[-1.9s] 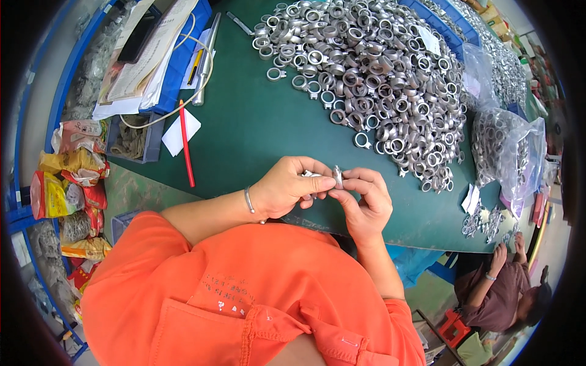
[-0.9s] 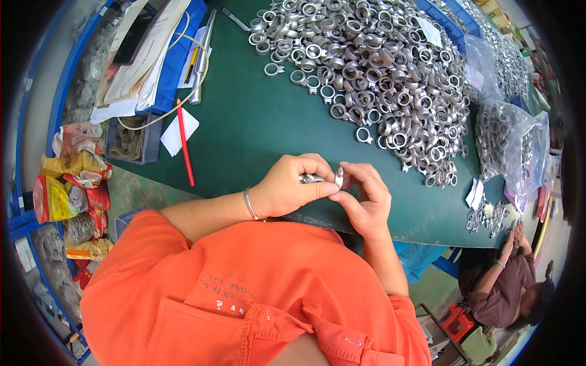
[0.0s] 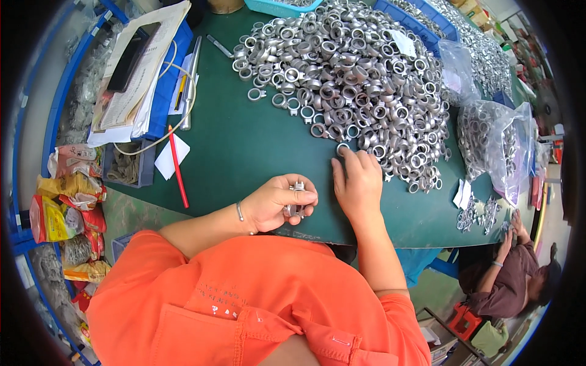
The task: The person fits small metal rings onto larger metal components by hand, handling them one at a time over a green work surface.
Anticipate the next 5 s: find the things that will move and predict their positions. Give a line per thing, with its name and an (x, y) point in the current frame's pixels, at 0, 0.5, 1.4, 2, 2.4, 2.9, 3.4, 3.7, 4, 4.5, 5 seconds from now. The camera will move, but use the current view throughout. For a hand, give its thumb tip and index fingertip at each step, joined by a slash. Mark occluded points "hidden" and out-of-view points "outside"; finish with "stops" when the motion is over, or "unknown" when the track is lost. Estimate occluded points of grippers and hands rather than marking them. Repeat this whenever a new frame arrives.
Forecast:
silver metal clamp ring: (343, 149) (325, 183) hidden hidden hidden hidden hidden hidden hidden hidden hidden
handful of silver metal rings: (293, 207) (292, 187) (335, 209) (408, 264) hidden hidden hidden hidden hidden hidden hidden
left hand: (311, 188)/(311, 193) (314, 192)/(316, 188) (345, 212)/(347, 204) (335, 195)/(336, 195) (330, 159)/(340, 150) (345, 212)/(340, 213) (340, 211)/(349, 207) (334, 218)/(336, 211) (329, 220)/(334, 212) (326, 208)/(325, 204) (329, 220)/(340, 214)
right hand: (338, 165)/(342, 156) (328, 190)/(328, 182) (346, 166)/(328, 168) (423, 260)/(418, 259) (432, 247)/(437, 245) (334, 283)/(344, 276) (340, 274)/(344, 267) (341, 272)/(341, 265) (335, 265)/(335, 260) (347, 254)/(347, 246) (333, 247)/(331, 238)

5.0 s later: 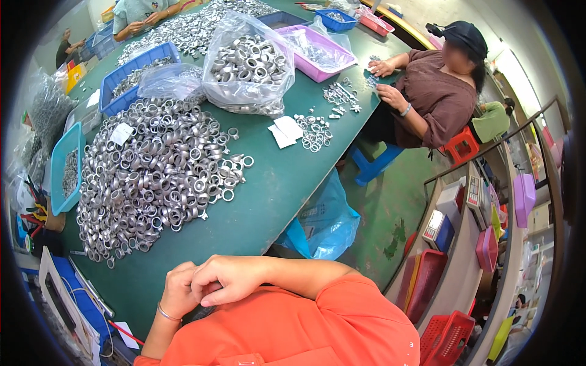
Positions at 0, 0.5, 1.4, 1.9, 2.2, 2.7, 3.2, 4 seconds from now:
left hand: (209, 283)/(208, 273) (224, 285)/(218, 277) (154, 228)/(145, 219) (170, 225)/(146, 202) (183, 240)/(159, 215) (179, 239)/(153, 219) (171, 241)/(150, 224) (172, 238)/(153, 220)
right hand: (209, 304)/(203, 300) (221, 297)/(220, 297) (223, 246)/(220, 241) (224, 245)/(221, 241) (223, 244)/(221, 241) (224, 248)/(222, 244) stops

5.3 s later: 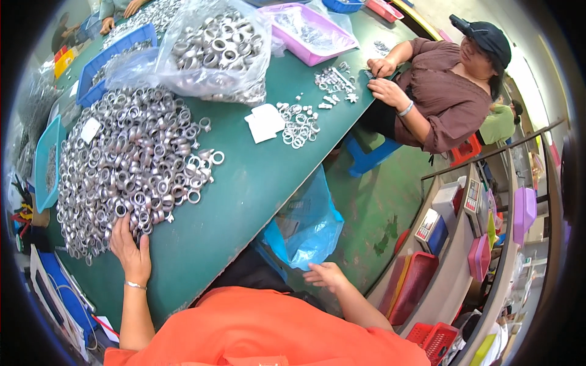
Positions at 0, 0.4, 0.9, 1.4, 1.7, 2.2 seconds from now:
blue plastic bag: (305, 224) (317, 198) (302, 200) stops
left hand: (144, 234)/(125, 215) (150, 231)/(130, 211) (157, 226)/(137, 207) (160, 220)/(141, 201) (159, 227)/(139, 206) (131, 230)/(123, 218)
right hand: (310, 261)/(311, 266) (302, 214)/(300, 222) (305, 195)/(298, 203) (270, 169)/(275, 155) (243, 180)/(246, 168) (252, 203)/(255, 192)

